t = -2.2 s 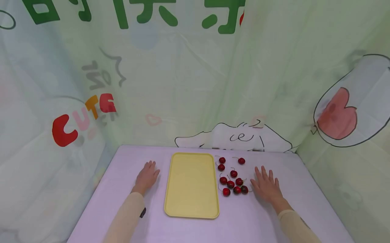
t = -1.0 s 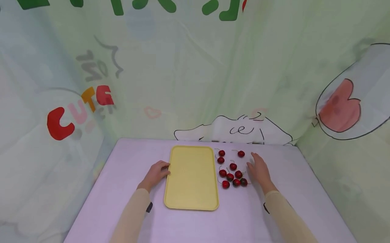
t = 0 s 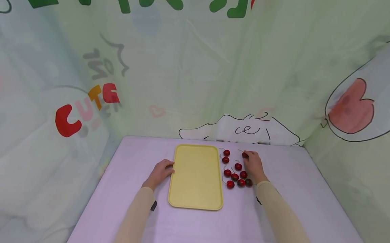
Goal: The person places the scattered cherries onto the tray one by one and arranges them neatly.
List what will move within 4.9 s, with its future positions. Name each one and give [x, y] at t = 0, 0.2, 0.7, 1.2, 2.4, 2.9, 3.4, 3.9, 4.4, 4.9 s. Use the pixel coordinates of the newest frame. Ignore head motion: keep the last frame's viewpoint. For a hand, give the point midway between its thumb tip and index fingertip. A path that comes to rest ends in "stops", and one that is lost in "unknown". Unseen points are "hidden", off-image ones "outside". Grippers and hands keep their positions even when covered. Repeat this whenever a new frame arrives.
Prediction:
red cherry: [245, 155] [244, 156] [235, 149] [213, 146] [190, 156] stops
right hand: [253, 155] [253, 155] [244, 149] [220, 146] [198, 156] [196, 155] [201, 154] [216, 150] [232, 151] [233, 157]

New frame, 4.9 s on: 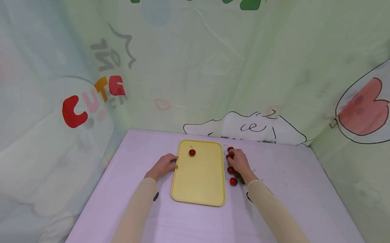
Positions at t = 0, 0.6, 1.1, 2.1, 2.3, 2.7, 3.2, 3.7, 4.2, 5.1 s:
red cherry: [230, 156] [229, 153] [219, 151] [206, 152] [205, 152] stops
right hand: [237, 155] [235, 153] [225, 151] [212, 152] [212, 151] [211, 151] [211, 151] [217, 148] [234, 146] [241, 148]

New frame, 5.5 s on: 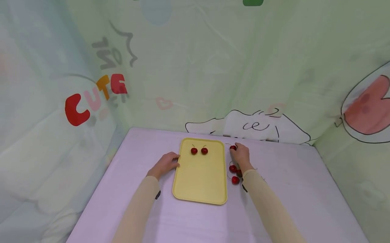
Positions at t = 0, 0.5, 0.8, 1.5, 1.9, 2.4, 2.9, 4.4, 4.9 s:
red cherry: [233, 148] [233, 146] [230, 144] [217, 148] stops
right hand: [242, 146] [242, 145] [239, 144] [226, 147] [224, 148] [225, 149] [226, 149] [269, 168] [265, 177]

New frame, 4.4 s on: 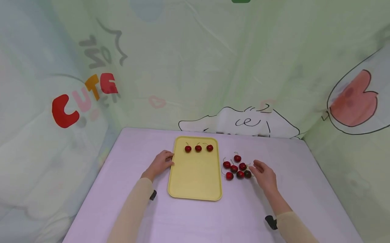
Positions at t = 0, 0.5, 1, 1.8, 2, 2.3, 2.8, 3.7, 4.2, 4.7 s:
dark red cherry: [247, 174] [247, 173] [248, 172] [231, 152] [213, 155] [192, 158] [187, 160] stops
right hand: [261, 163] [258, 172] [258, 171] [239, 151] [221, 153] [200, 157] [194, 158] [195, 155] [220, 153] [247, 157]

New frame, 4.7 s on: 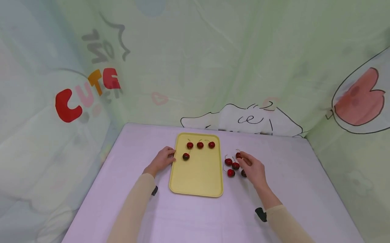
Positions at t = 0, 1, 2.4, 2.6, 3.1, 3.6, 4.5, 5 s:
dark red cherry: [244, 173] [245, 173] [220, 158] [210, 157] [200, 159] stops
right hand: [249, 155] [255, 172] [230, 157] [219, 156] [208, 158] [207, 157] [206, 157] [211, 156]

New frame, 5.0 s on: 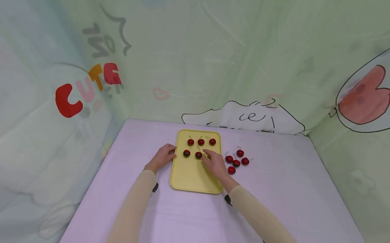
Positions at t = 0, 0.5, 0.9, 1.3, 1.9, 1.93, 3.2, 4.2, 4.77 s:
red cherry: [245, 161] [245, 161] [245, 161] [245, 161] [245, 161] [245, 161] [244, 158] [224, 149] [211, 154]
right hand: [211, 153] [226, 157] [240, 162] [257, 163] [261, 164] [261, 163] [255, 156] [234, 148] [219, 153]

